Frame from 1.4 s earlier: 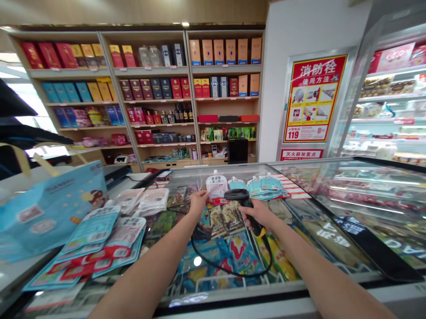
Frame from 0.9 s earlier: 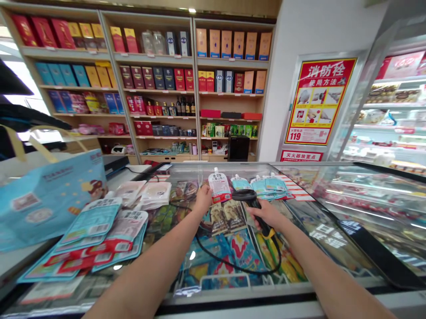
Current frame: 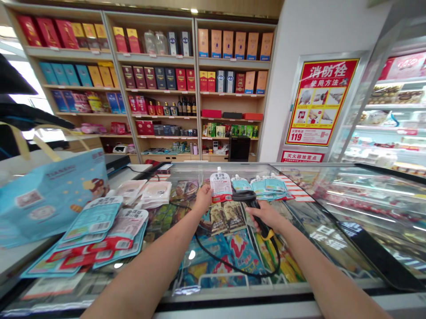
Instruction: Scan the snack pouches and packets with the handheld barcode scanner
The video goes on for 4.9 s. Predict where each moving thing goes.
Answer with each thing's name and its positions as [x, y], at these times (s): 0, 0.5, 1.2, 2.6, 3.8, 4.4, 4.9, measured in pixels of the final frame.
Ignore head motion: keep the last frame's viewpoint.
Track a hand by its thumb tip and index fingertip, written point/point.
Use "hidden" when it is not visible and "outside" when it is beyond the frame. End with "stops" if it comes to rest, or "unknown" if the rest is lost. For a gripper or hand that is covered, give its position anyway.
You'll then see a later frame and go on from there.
black and yellow barcode scanner: [252, 204] [241, 206] [161, 231] [265, 193] [255, 208] [255, 209] [236, 211]
red and white spouted pouch: [220, 186] [206, 184] [118, 226] [127, 226] stops
blue and white spouted pouch: [240, 184] [240, 184] [240, 184] hidden [225, 186] [225, 187] [203, 197]
left hand: [212, 190]/[212, 192] [198, 187]/[198, 190] [102, 222]/[107, 222] unknown
right hand: [243, 210]/[251, 212] [231, 207]/[238, 211] [144, 235]/[159, 232] [255, 193]/[260, 197] [247, 211]/[255, 215] [246, 212]/[253, 214] [227, 211]/[233, 215]

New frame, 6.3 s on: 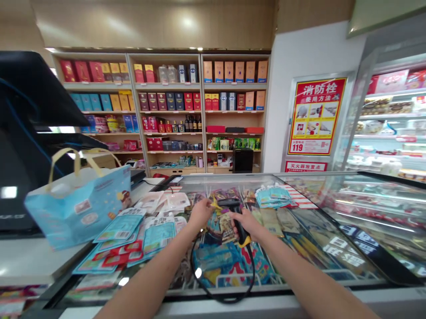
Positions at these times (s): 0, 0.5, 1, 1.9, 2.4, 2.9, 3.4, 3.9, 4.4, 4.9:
black and yellow barcode scanner: [235, 214] [282, 200] [281, 200] [271, 211] [271, 211] [259, 213] [194, 220] [176, 227] [201, 210] [220, 202]
blue and white spouted pouch: hidden hidden [257, 194] [242, 191] [242, 193] [230, 195] [161, 214] [152, 228] [152, 223] [152, 223]
left hand: [211, 207]/[212, 205] [262, 194]/[259, 196] [249, 195]/[249, 196] [238, 195]/[238, 190] [238, 194]/[238, 191] [225, 197]/[227, 194] [151, 215]/[155, 212] [144, 222]/[148, 211] [191, 247]/[193, 231] [173, 242]/[182, 239]
right hand: [227, 213]/[232, 217] [273, 200]/[278, 204] [272, 200]/[277, 203] [263, 212]/[270, 218] [263, 213]/[268, 217] [251, 215]/[257, 219] [185, 222]/[191, 223] [166, 229]/[174, 229] [191, 211]/[198, 213] [217, 202]/[219, 206]

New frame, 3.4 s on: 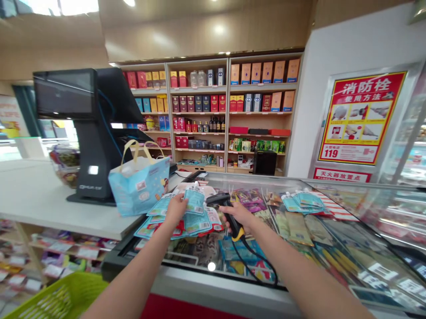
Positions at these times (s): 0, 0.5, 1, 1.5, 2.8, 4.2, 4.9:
black and yellow barcode scanner: [226, 208] [209, 212] [230, 201] [249, 196] [304, 190] [290, 219] [291, 221]
blue and white spouted pouch: [194, 200] [188, 210] stops
blue and white spouted pouch: hidden hidden hidden hidden [279, 194] [258, 200] [256, 199]
left hand: [187, 200]/[190, 198] [182, 204]/[185, 196] [219, 233]/[221, 219] [205, 225]/[212, 225] [275, 189]/[274, 189] [252, 199]/[253, 196] [251, 198]/[252, 196]
right hand: [218, 209]/[222, 211] [202, 212]/[207, 214] [222, 201]/[227, 204] [246, 195]/[247, 200] [297, 196]/[297, 193] [284, 219]/[286, 222] [283, 223]/[289, 229]

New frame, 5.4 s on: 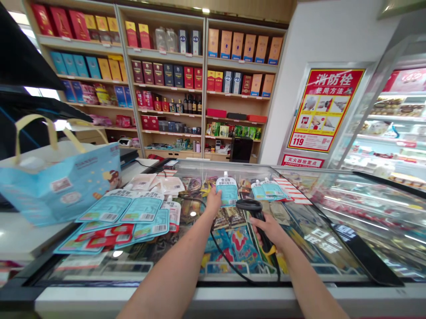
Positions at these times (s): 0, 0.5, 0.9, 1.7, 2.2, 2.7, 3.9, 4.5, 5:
black and yellow barcode scanner: [256, 214] [222, 211] [171, 212] [256, 191] [292, 187] [287, 189] [273, 209] [266, 208] [207, 207]
blue and white spouted pouch: [226, 191] [179, 195] [132, 199] stops
blue and white spouted pouch: hidden hidden hidden hidden hidden hidden [242, 183] [239, 184] [177, 186]
right hand: [248, 218]/[255, 224] [214, 214]/[221, 217] [158, 218]/[169, 218] [248, 193]/[253, 196] [284, 187]/[286, 190] [279, 189]/[281, 192] [265, 210]/[270, 214] [259, 207]/[263, 214] [198, 212]/[206, 214]

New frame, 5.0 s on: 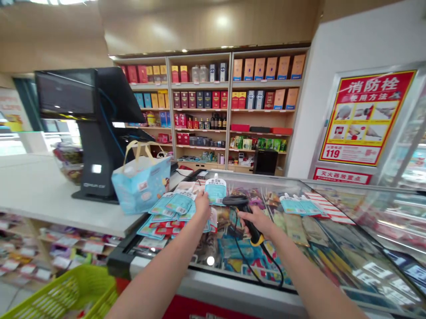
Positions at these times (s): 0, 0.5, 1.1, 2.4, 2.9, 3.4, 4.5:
black and yellow barcode scanner: [243, 210] [212, 213] [274, 206] [304, 210] [298, 217] [296, 217] [210, 207]
blue and white spouted pouch: [215, 191] [179, 203] [179, 198] [179, 198] [179, 198] [179, 198] hidden
blue and white spouted pouch: hidden hidden hidden [274, 200] [271, 199] [269, 198] [173, 199]
left hand: [210, 193]/[210, 189] [171, 196]/[171, 194] [254, 206]/[251, 198] [260, 191]/[259, 190] [259, 190]/[259, 191] [259, 191]/[259, 192] [170, 186]/[168, 187]
right hand: [236, 213]/[241, 217] [203, 218]/[210, 217] [265, 208]/[270, 210] [298, 207]/[299, 213] [291, 217]/[296, 222] [291, 220]/[296, 222] [204, 212]/[208, 213]

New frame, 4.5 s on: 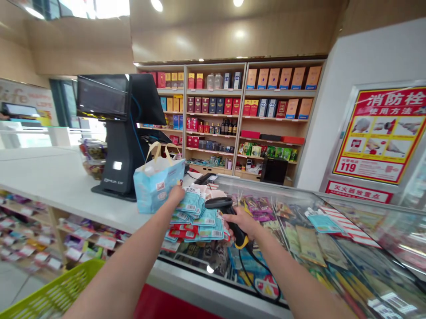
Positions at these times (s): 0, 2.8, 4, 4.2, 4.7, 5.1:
black and yellow barcode scanner: [227, 212] [327, 221] [321, 228] [316, 228] [254, 213] [221, 214]
blue and white spouted pouch: [324, 222] [281, 204] [280, 203] [277, 205] [221, 189] [190, 198]
left hand: [184, 187]/[182, 188] [275, 203]/[274, 203] [274, 203]/[273, 202] [271, 203]/[271, 203] [214, 189]/[215, 188] [180, 192]/[181, 189]
right hand: [222, 216]/[224, 218] [321, 221]/[319, 222] [312, 229]/[319, 234] [309, 227]/[312, 233] [247, 214]/[250, 217] [212, 216]/[217, 217]

